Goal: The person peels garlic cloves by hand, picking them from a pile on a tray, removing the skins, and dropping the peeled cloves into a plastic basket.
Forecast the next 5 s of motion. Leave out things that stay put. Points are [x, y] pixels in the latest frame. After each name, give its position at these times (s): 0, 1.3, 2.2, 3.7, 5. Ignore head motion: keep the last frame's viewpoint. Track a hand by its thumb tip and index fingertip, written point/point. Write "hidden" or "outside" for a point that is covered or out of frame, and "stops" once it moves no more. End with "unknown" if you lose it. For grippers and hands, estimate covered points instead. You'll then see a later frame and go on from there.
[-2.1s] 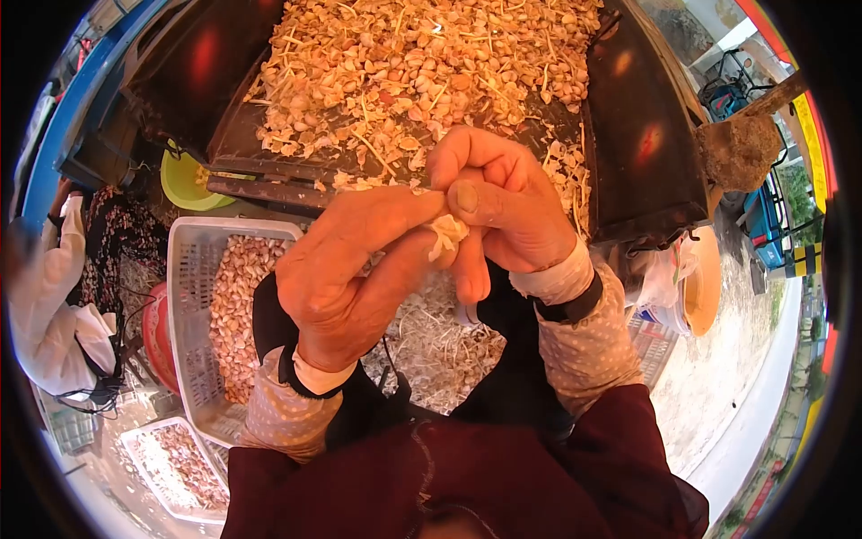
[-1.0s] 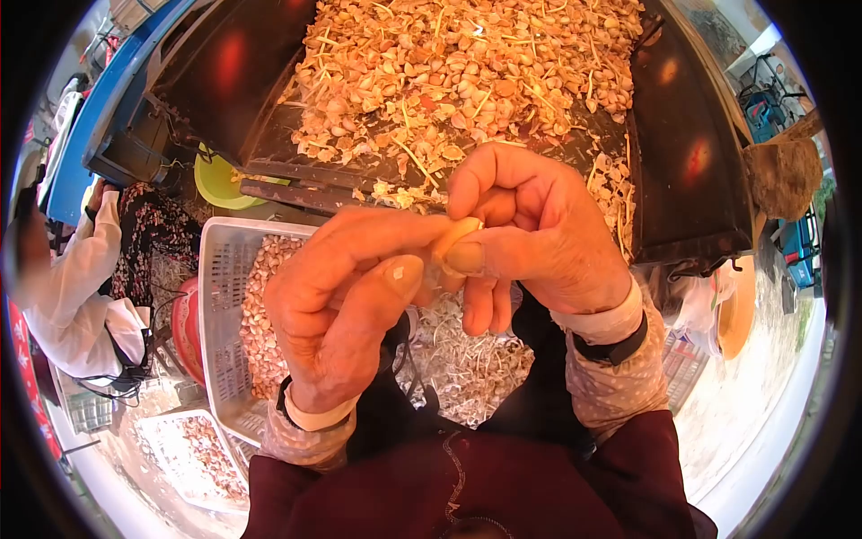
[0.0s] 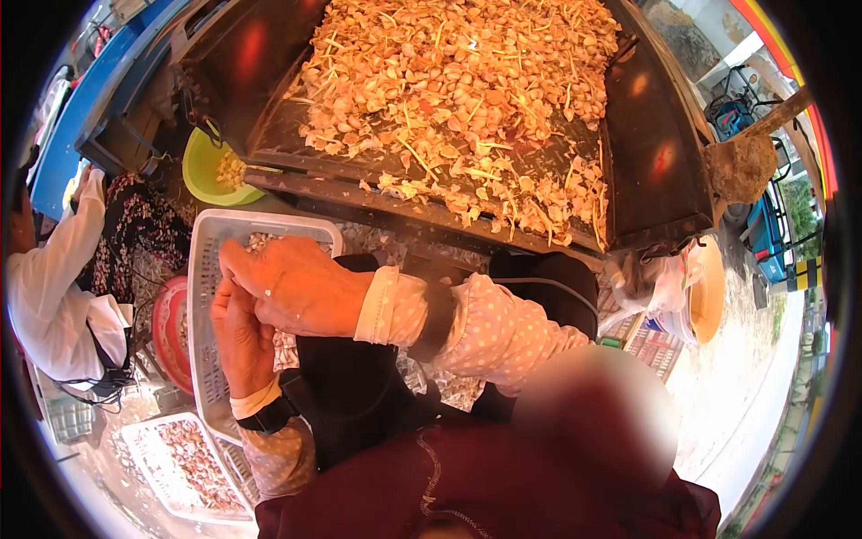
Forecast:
left hand: [246, 280]/[252, 267] [382, 171]/[388, 145] outside [419, 136]/[419, 131] [486, 142]/[486, 141]
right hand: [260, 303]/[242, 270] [440, 113]/[432, 113] outside [482, 162]/[475, 138] [497, 147]/[488, 143]

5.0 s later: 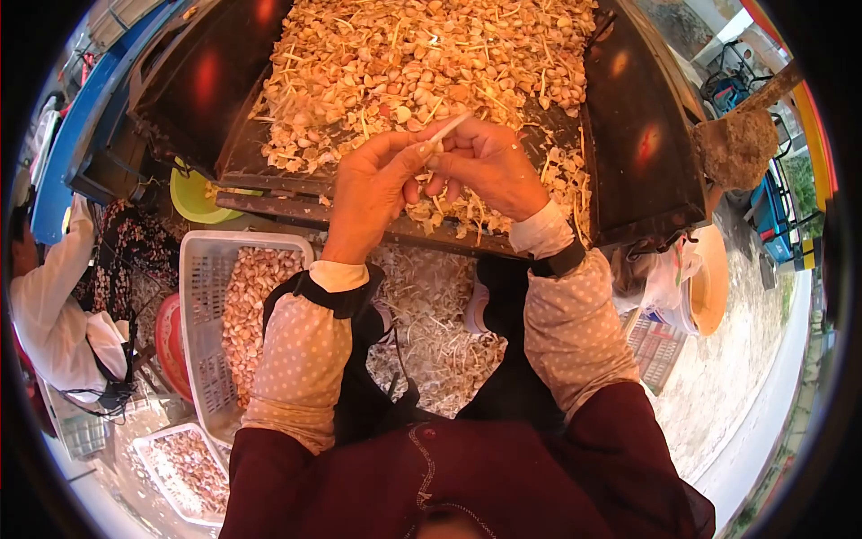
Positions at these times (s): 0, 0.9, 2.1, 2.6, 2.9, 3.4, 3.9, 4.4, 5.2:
dry garlic stalk: [446, 131] [317, 144] hidden hidden hidden hidden hidden hidden hidden
handful of garlic cloves: hidden hidden [398, 188] [380, 181] [371, 180] [378, 182] [384, 183] [390, 185] [392, 187]
left hand: [422, 148]/[427, 145] [345, 136]/[354, 141] [391, 150]/[413, 158] [380, 149]/[397, 152] [372, 148]/[387, 149] [380, 148]/[385, 147] [392, 169]/[400, 173] [380, 150]/[398, 161] [391, 156]/[401, 163]
right hand: [432, 152]/[426, 149] [463, 112]/[452, 116] [434, 133]/[435, 132] [413, 120]/[412, 115] [411, 132]/[416, 122] [397, 148]/[401, 137] [398, 175]/[409, 177] [451, 132]/[450, 127] [451, 144]/[463, 144]

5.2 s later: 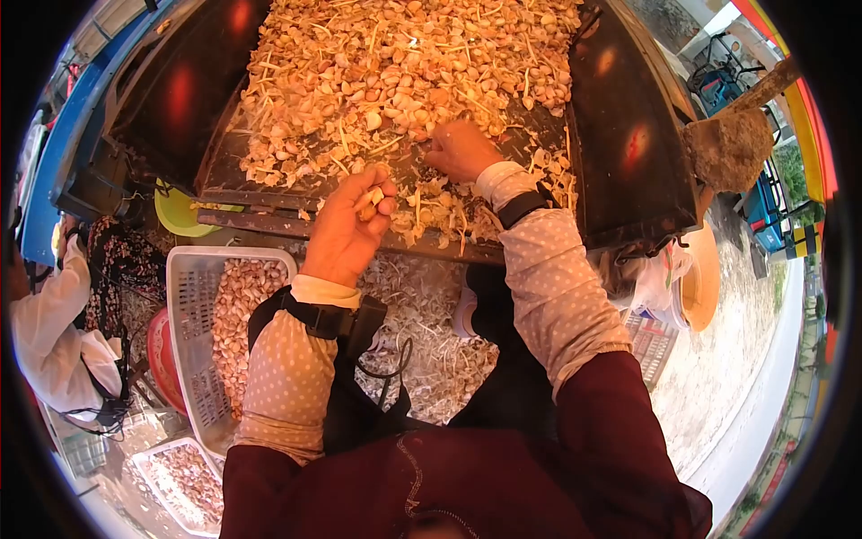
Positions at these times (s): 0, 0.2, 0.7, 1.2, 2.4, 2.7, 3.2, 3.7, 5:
handful of garlic cloves: [369, 202] [371, 203] [380, 208] [368, 205] [338, 179] [338, 184] [333, 179] hidden [274, 309]
yellowish garlic clove: hidden hidden hidden hidden hidden hidden [367, 162] [374, 174] [280, 270]
left hand: [367, 169]/[378, 176] [371, 171]/[386, 171] [372, 171]/[395, 176] [367, 169]/[384, 167] [337, 151]/[341, 141] [341, 154]/[346, 145] [367, 165]/[368, 160] [368, 175]/[374, 168] [258, 266]/[281, 253]
right hand: [431, 151]/[444, 151] [454, 120]/[447, 129] [417, 151]/[411, 140] [437, 149]/[439, 136] [395, 143]/[388, 135] [389, 151]/[388, 147] [372, 152]/[358, 152] [379, 160]/[372, 154] [278, 288]/[264, 270]

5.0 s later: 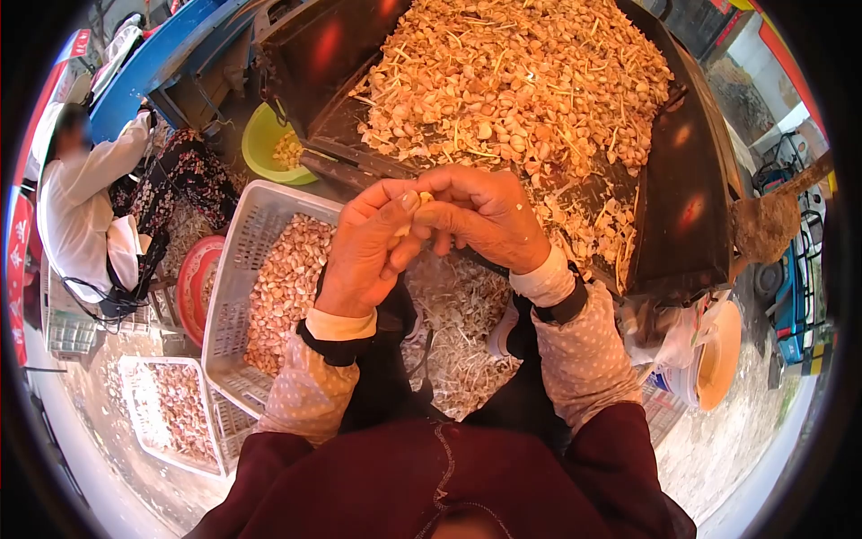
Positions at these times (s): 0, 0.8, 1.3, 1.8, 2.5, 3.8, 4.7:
handful of garlic cloves: [400, 233] [393, 251] [360, 286] [318, 331] hidden hidden hidden
yellowish garlic clove: [424, 201] [448, 209] [403, 250] [343, 306] hidden hidden hidden
left hand: [406, 191]/[422, 192] [442, 230]/[442, 184] [527, 479]/[555, 485] [369, 331]/[366, 299] [255, 266]/[253, 258] [498, 176]/[502, 173] [460, 164]/[468, 158]
right hand: [423, 211]/[411, 196] [469, 198]/[452, 191] [603, 439]/[599, 433] [380, 325]/[380, 284] [531, 165]/[542, 172] [517, 164]/[520, 163] [529, 154]/[529, 153]

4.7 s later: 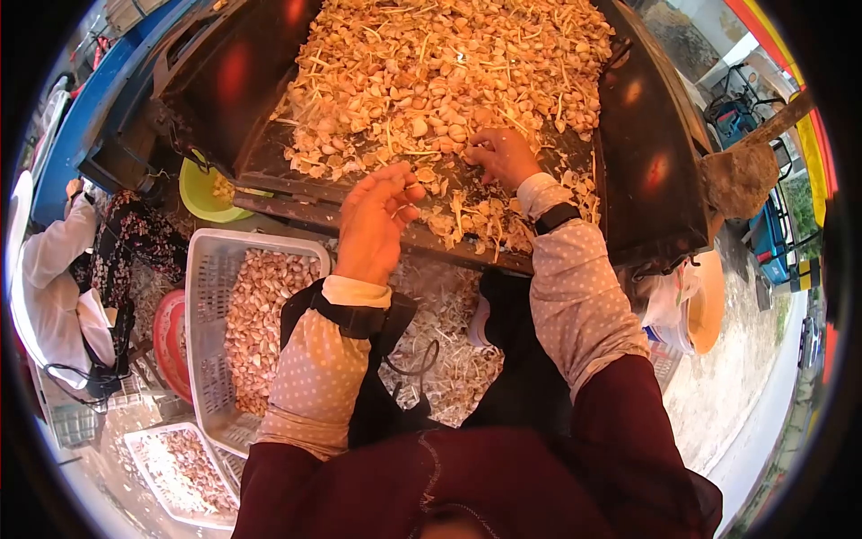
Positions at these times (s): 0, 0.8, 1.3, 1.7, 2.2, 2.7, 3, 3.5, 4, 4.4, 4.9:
papery garlic clove: hidden [427, 178] [422, 170] [298, 214] hidden hidden hidden hidden hidden hidden hidden
large garlic clove: hidden hidden hidden hidden hidden [472, 153] [448, 177] [440, 188] [457, 184] [481, 206] [451, 223]
left hand: [395, 178]/[403, 167] [414, 170]/[421, 177] [396, 168]/[408, 172] [401, 176]/[403, 164] [396, 175]/[405, 166] [423, 175]/[426, 164] [438, 179]/[443, 176] [423, 179]/[435, 174] [437, 188]/[443, 168] [474, 234]/[466, 188] [531, 455]/[565, 457]
right hand: [471, 145]/[471, 142] [425, 183]/[416, 170] [441, 156]/[423, 153] [325, 224]/[302, 193] [484, 125]/[484, 118] [476, 161]/[466, 156] [451, 183]/[448, 173] [453, 170]/[439, 173] [475, 159]/[457, 161] [513, 179]/[486, 182] [623, 433]/[634, 426]

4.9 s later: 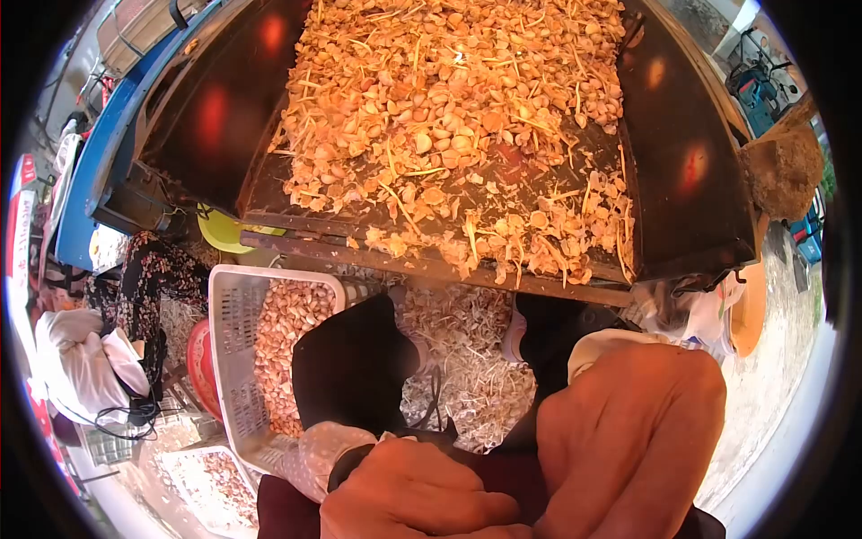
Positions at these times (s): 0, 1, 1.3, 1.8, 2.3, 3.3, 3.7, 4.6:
large garlic clove: [422, 295] [358, 336] [254, 381] hidden hidden hidden hidden hidden
left hand: outside [367, 349]/[348, 326] [261, 383]/[252, 367] [235, 361]/[234, 348] [287, 226]/[296, 193] [445, 216]/[467, 224] [420, 211]/[445, 220] [398, 206]/[402, 189]
right hand: outside [355, 347]/[369, 334] [266, 402]/[274, 383] [476, 138]/[469, 136] [500, 167]/[490, 153] [476, 212]/[470, 213] [462, 135]/[454, 132] [418, 202]/[402, 190]

